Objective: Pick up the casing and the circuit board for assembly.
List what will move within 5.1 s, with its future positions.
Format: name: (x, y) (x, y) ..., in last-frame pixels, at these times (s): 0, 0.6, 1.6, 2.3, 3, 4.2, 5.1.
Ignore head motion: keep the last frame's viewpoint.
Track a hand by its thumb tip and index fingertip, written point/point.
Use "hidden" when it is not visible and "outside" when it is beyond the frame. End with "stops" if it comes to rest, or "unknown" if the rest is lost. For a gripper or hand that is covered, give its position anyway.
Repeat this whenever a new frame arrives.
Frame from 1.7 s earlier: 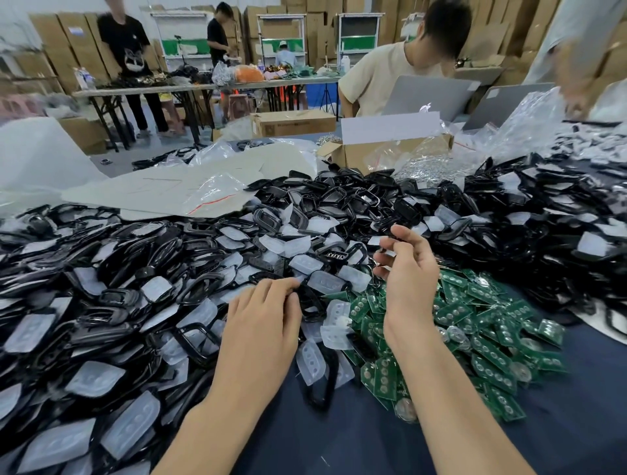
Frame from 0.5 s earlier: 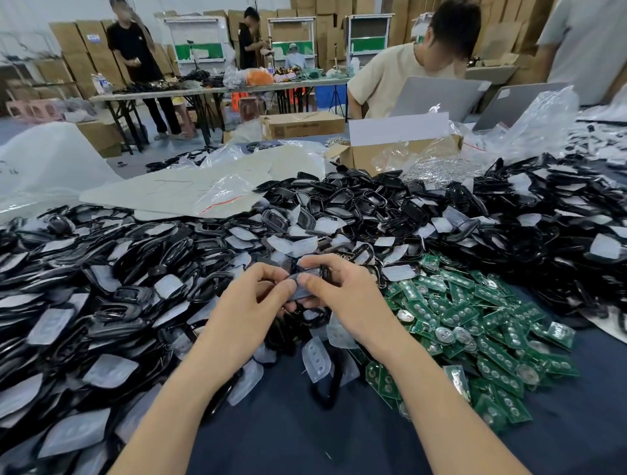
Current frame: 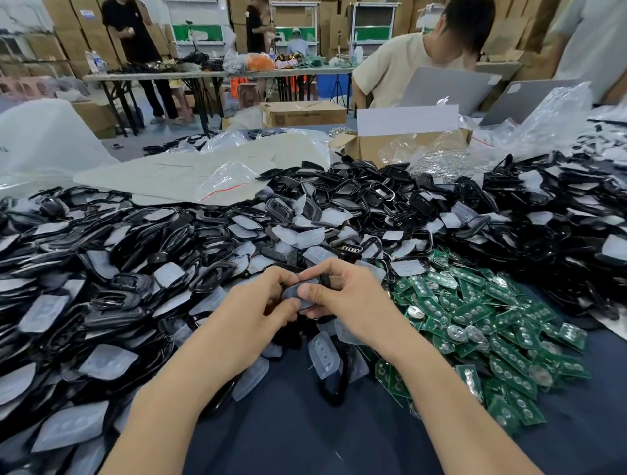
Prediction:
black key fob casing half with translucent button pad: (301, 293) (304, 289) (303, 280) (302, 278) (312, 273) (297, 416) (297, 416)
left hand: (297, 299)/(303, 288) (291, 289)/(304, 281) (295, 275)/(307, 266) (291, 266)/(303, 273) (293, 270)/(311, 261) (383, 330)/(378, 307) (361, 215)/(364, 222)
right hand: (298, 289)/(299, 280) (296, 289)/(298, 276) (311, 273)/(301, 267) (309, 271)/(297, 264) (316, 266)/(303, 261) (454, 226)/(444, 208) (436, 216)/(436, 197)

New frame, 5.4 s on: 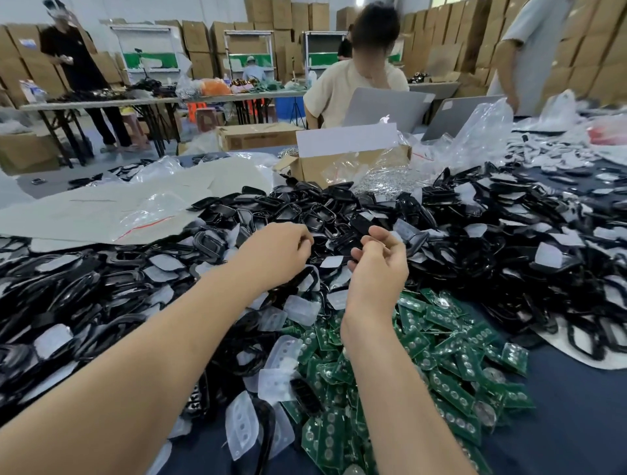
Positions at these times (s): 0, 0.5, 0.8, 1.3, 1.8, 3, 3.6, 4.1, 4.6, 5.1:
black key fob back casing: hidden hidden hidden (348, 240) (358, 239) (262, 265) (236, 294) (242, 278) (276, 266) (274, 262)
green circuit board with coin battery: hidden hidden hidden hidden (334, 324) (190, 294) (196, 303) (165, 309) (189, 310) (177, 307)
left hand: (304, 236)/(309, 241) (321, 222)/(306, 224) (319, 226)/(308, 228) (349, 251)/(339, 249) (348, 327)/(337, 316) (183, 307)/(190, 287) (190, 316)/(192, 281) (169, 313)/(173, 283) (183, 302)/(185, 291) (177, 298)/(174, 283)
right hand: (370, 247)/(369, 230) (378, 243)/(383, 229) (378, 246)/(383, 233) (356, 225)/(340, 220) (356, 234)/(362, 222) (272, 261)/(257, 247) (241, 288)/(225, 277) (245, 281)/(240, 264) (263, 260)/(268, 262) (267, 257)/(262, 253)

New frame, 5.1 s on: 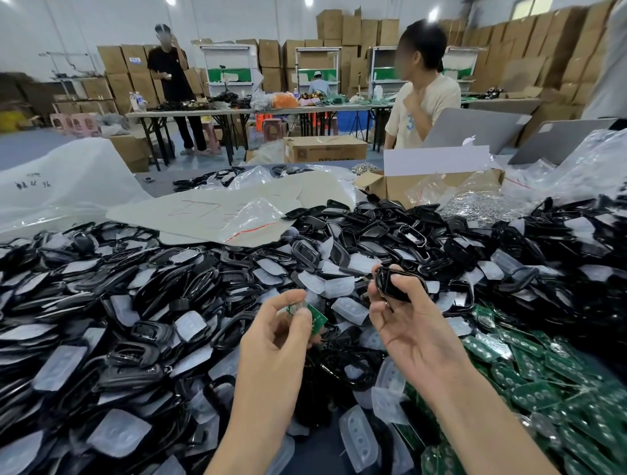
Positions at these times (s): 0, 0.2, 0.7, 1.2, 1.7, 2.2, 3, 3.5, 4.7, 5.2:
black key fob back casing: (392, 284) (393, 288) (363, 279) (346, 284) (330, 292) (320, 297) (318, 302) (316, 304) stops
green circuit board with coin battery: (309, 315) (309, 315) (307, 302) (315, 305) (314, 310) (314, 309) (315, 311) (313, 311) (316, 312) (317, 315)
left hand: (305, 306)/(311, 293) (302, 305)/(311, 298) (307, 306)/(314, 295) (307, 307)/(308, 296) (305, 304)/(301, 299) (305, 305)/(301, 301) (305, 307)/(302, 304) (305, 307)/(300, 308) (306, 306)/(288, 299) (307, 307)/(318, 326)
right hand: (389, 278)/(376, 273) (383, 278)/(379, 277) (359, 290)/(348, 285) (347, 297)/(353, 272) (339, 300)/(336, 283) (332, 311)/(329, 291) (329, 312)/(326, 295) (328, 316)/(324, 300) (326, 314)/(323, 304) (327, 319)/(315, 311)

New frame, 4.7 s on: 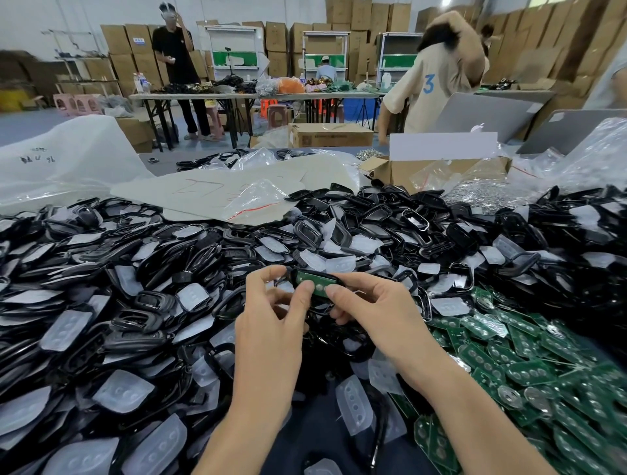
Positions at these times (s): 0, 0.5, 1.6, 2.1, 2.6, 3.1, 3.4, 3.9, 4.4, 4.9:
black key fob casing half with translucent button pad: (322, 467) (322, 467) (322, 467) (322, 467) (322, 467) (330, 466) outside (300, 303) (294, 280) (303, 289)
black key fob back casing: (317, 279) (317, 281) (317, 288) (332, 281) (376, 295) (390, 323) (389, 328) (364, 294) (344, 280) (336, 290)
green circuit board with coin battery: (316, 285) (318, 287) (319, 293) (331, 280) (376, 289) (390, 318) (389, 323) (363, 291) (344, 281) (335, 291)
left hand: (307, 278)/(289, 271) (308, 279)/(318, 298) (302, 275)/(316, 305) (314, 271)/(322, 296) (342, 472)/(359, 434) outside/(361, 467) outside (300, 309)/(294, 312) (289, 275)/(286, 270) (305, 287)/(300, 277)
right hand: (326, 288)/(323, 278) (328, 290)/(316, 284) (323, 294)/(320, 296) (323, 287)/(327, 281) (377, 294)/(382, 291) (394, 322)/(393, 315) (387, 326)/(391, 322) (354, 297)/(360, 285) (334, 277)/(321, 278) (325, 289)/(312, 296)

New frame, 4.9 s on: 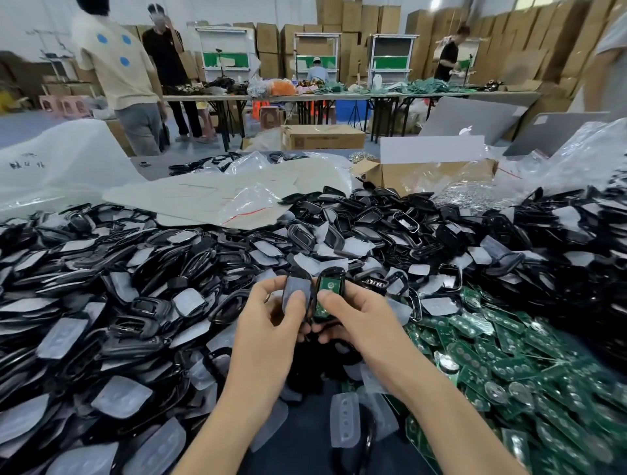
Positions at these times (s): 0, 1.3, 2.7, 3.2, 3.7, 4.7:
black key fob casing half with translucent button pad: (297, 292) (298, 290) hidden hidden (328, 298) (327, 291)
left hand: (299, 290)/(294, 281) (299, 292)/(291, 294) (325, 307)/(330, 279) (333, 315)/(343, 288) (327, 320)/(343, 302) (306, 290)/(319, 278)
right hand: (319, 292)/(306, 298) (310, 296)/(299, 300) (325, 280)/(308, 289) (336, 286)/(323, 298) (351, 282)/(324, 280) (352, 279)/(325, 271)

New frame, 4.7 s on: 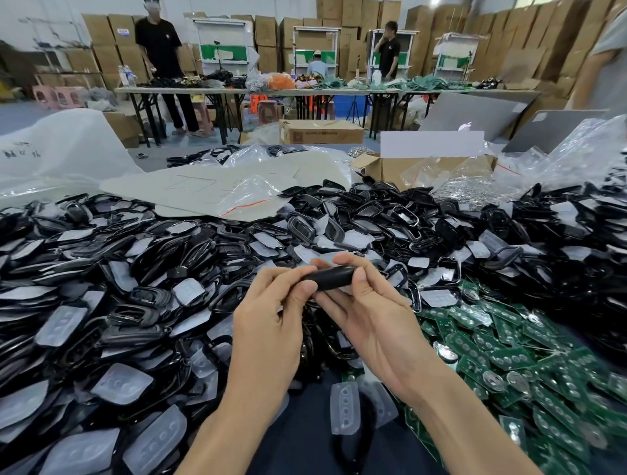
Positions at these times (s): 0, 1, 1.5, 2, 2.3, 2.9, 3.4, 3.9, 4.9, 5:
black key fob casing half with translucent button pad: (328, 280) (320, 278) (321, 291) (321, 288) (331, 282) (325, 284) (327, 284) (332, 278) (324, 282) (322, 282)
black key fob back casing: (328, 274) (320, 274) (321, 285) (321, 283) (331, 277) (325, 279) (327, 279) (332, 273) (324, 277) (322, 277)
left hand: (307, 278)/(321, 267) (288, 289)/(307, 261) (305, 283)/(321, 273) (300, 280)/(305, 287) (301, 271)/(313, 279) (307, 286)/(317, 273) (302, 292)/(315, 280) (320, 284)/(310, 262) (311, 289)/(318, 276) (306, 289)/(312, 277)
right hand: (354, 269)/(327, 261) (343, 269)/(323, 260) (328, 282)/(317, 273) (316, 295)/(314, 270) (325, 286)/(328, 274) (328, 284)/(328, 273) (326, 285)/(323, 276) (336, 278)/(334, 266) (321, 291)/(325, 275) (326, 282)/(324, 265)

